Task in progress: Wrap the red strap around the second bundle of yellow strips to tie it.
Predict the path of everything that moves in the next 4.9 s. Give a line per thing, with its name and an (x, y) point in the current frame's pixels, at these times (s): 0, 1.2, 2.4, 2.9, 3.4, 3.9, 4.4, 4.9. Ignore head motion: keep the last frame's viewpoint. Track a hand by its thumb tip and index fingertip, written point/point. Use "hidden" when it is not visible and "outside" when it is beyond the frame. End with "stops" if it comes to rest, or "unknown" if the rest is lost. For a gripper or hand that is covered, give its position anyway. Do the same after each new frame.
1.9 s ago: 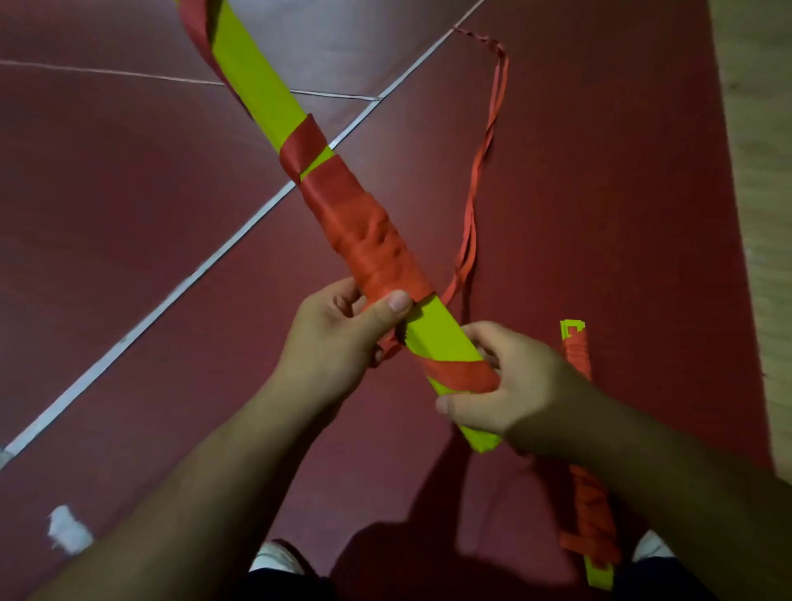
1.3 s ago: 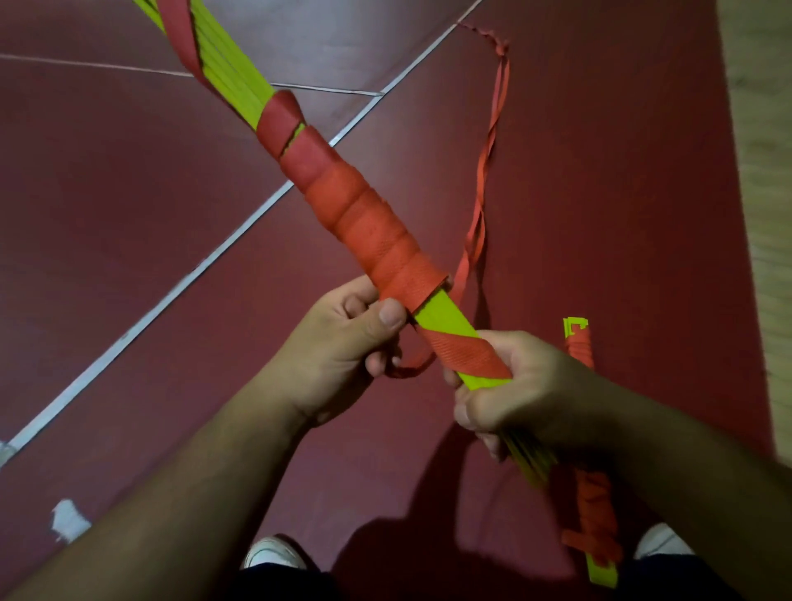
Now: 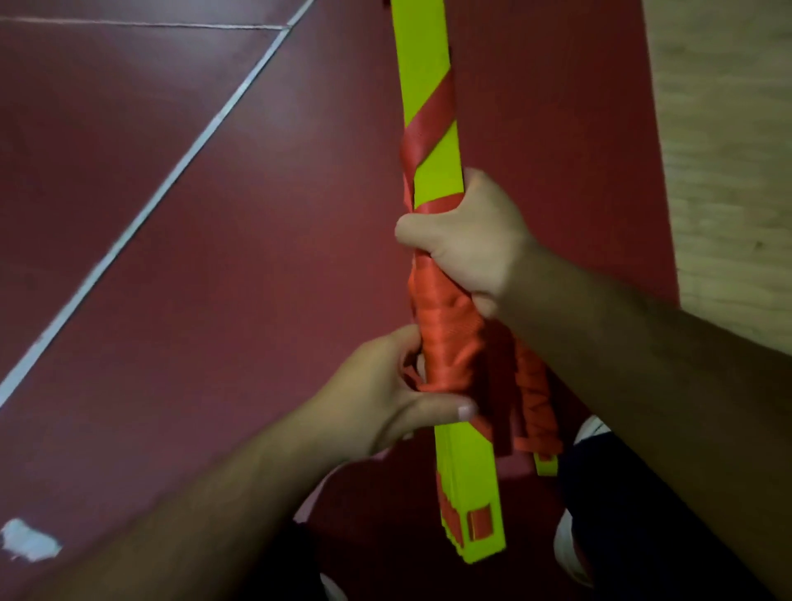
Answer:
bundle of yellow strips: (438, 242) (452, 258) (426, 258) (438, 257) (446, 232) (438, 253) (438, 228) (449, 211)
red strap: (443, 341) (455, 357) (429, 337) (436, 361) (398, 304) (412, 338) (396, 300) (391, 283)
left hand: (473, 410)/(454, 364) (462, 411)/(473, 387) (455, 392)/(443, 371) (451, 424)/(449, 407) (460, 384)/(423, 389) (432, 405)/(432, 420) (433, 399)/(426, 385) (444, 385)/(407, 375)
right hand: (393, 224)/(419, 204) (406, 207)/(398, 191) (385, 200)/(388, 206) (390, 218)/(395, 214) (374, 213)/(417, 205) (402, 199)/(401, 203) (388, 234)/(407, 218) (376, 199)/(408, 211)

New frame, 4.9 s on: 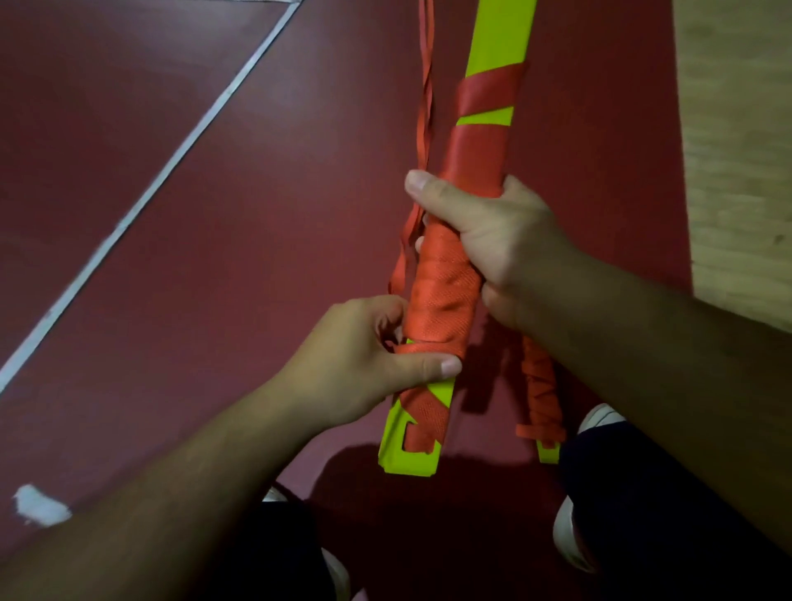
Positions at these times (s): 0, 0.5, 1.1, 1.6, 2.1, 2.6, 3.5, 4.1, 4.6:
bundle of yellow strips: (468, 186) (454, 202) (450, 208) (453, 203) (453, 198) (443, 212) (448, 204) (450, 189) (447, 196)
red strap: (403, 260) (396, 273) (394, 271) (405, 278) (417, 324) (405, 294) (417, 328) (428, 324) (427, 338)
left hand: (455, 365)/(417, 355) (419, 371)/(425, 349) (438, 407)/(426, 373) (446, 393)/(412, 362) (408, 375)/(427, 353) (464, 392)/(430, 355) (441, 373)/(417, 369) (443, 372)/(414, 362) (432, 411)/(421, 379)
right hand: (392, 170)/(423, 186) (410, 168)/(413, 186) (394, 188)/(407, 198) (400, 170)/(417, 181) (424, 145)/(416, 166) (396, 163)/(406, 200) (419, 156)/(408, 180) (414, 161)/(408, 174) (408, 169)/(410, 184)

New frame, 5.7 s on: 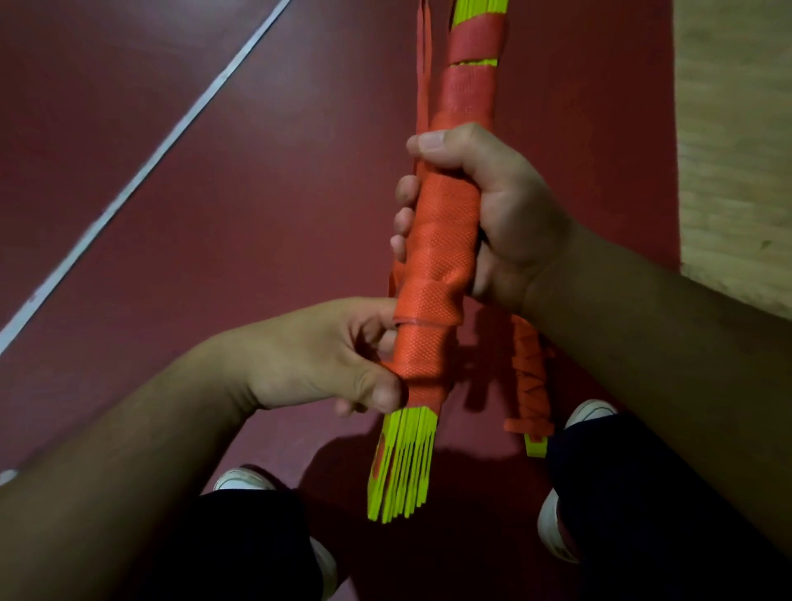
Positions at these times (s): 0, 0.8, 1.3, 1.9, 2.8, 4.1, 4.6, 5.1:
bundle of yellow strips: (450, 186) (451, 172) (451, 163) (438, 175) (454, 177) (454, 166) (456, 177) (444, 163)
red strap: (421, 322) (413, 308) (420, 300) (414, 326) (414, 321) (414, 311) (407, 310) (401, 309)
left hand: (424, 409)/(427, 360) (442, 371)/(407, 349) (437, 354)/(423, 331) (430, 406)/(423, 349) (413, 394)/(415, 337) (425, 373)/(410, 339) (434, 366)/(405, 336) (427, 384)/(405, 350)
right hand: (410, 145)/(409, 160) (401, 144)/(407, 161) (408, 130)/(407, 151) (401, 170)/(400, 182) (402, 189)/(409, 193) (400, 163)/(400, 174) (393, 184)/(405, 191) (397, 156)/(397, 171)

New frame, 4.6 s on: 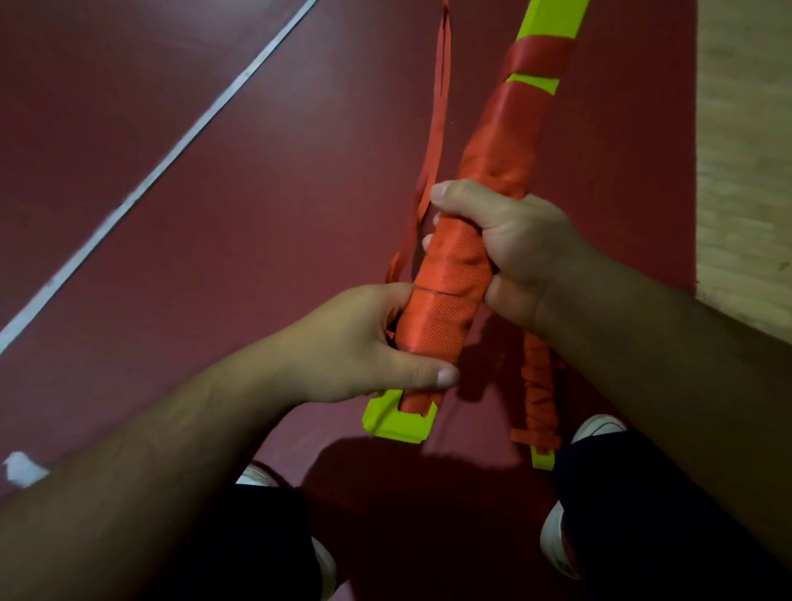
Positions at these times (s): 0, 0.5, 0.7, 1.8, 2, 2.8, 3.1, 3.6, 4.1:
bundle of yellow strips: (488, 186) (480, 172) (480, 166) (498, 159) (504, 155) (496, 159) (503, 151) (442, 229) (452, 221)
red strap: (431, 316) (427, 315) (433, 309) (438, 305) (440, 303) (445, 301) (446, 284) (397, 201) (307, 312)
left hand: (456, 373)/(426, 342) (457, 392)/(426, 356) (458, 382)/(419, 347) (472, 363)/(437, 334) (463, 372)/(446, 340) (468, 374)/(432, 351) (474, 360)/(464, 335) (372, 325)/(377, 343) (184, 113)/(318, 203)
right hand: (423, 190)/(434, 198) (433, 163)/(431, 178) (437, 147)/(432, 173) (432, 168)/(437, 175) (439, 176)/(441, 180) (443, 168)/(435, 185) (461, 143)/(449, 165) (461, 287)/(422, 182) (445, 270)/(449, 220)

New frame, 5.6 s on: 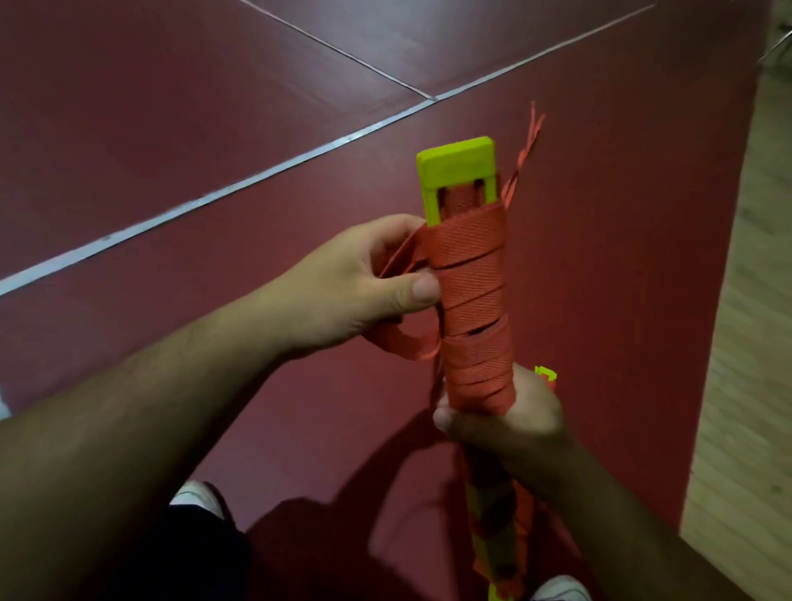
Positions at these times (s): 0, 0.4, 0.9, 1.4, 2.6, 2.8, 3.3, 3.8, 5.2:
bundle of yellow strips: (478, 366) (498, 367) (492, 366) (462, 364) (459, 365) (456, 374) (462, 376) (461, 398) (467, 365)
red strap: (402, 341) (427, 285) (430, 279) (473, 249) (392, 336) (389, 351) (399, 355) (382, 355) (406, 369)
left hand: (465, 282)/(447, 270) (411, 318)/(440, 309) (447, 288)/(449, 321) (460, 235)/(450, 285) (391, 192)/(411, 257) (380, 222)/(376, 286) (418, 225)/(426, 305) (421, 261)/(399, 314) (436, 253)/(411, 305)
right hand: (437, 419)/(452, 395) (446, 388)/(473, 384) (450, 370)/(489, 363) (429, 422)/(437, 371) (480, 434)/(418, 416) (445, 426)/(443, 419) (484, 462)/(431, 441) (435, 436)/(456, 447) (445, 426)/(458, 410)

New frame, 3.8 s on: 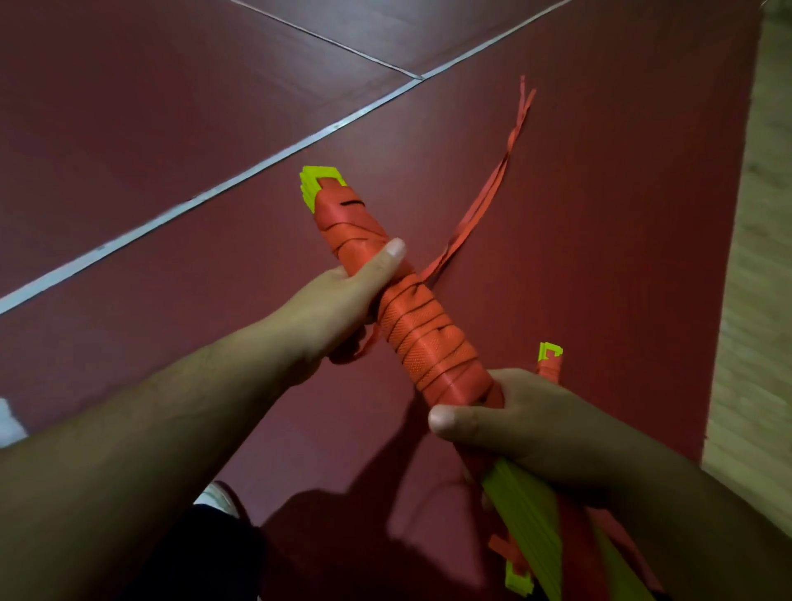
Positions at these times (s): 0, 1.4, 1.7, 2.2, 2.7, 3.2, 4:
bundle of yellow strips: (452, 378) (455, 344) (456, 334) (468, 318) (467, 343) (453, 340) (444, 336)
red strap: (369, 341) (390, 353) (395, 350) (390, 335) (386, 359) (384, 354) (389, 363)
left hand: (401, 239)/(384, 298) (412, 228)/(391, 286) (412, 208)/(406, 284) (393, 259)/(400, 288) (410, 308)/(413, 303) (418, 232)/(377, 293) (422, 251)/(411, 316)
right hand: (423, 419)/(449, 429) (436, 408)/(450, 391) (443, 439)/(436, 429) (460, 409)/(472, 398) (442, 394)/(479, 390) (428, 388)/(464, 369) (437, 400)/(469, 380)

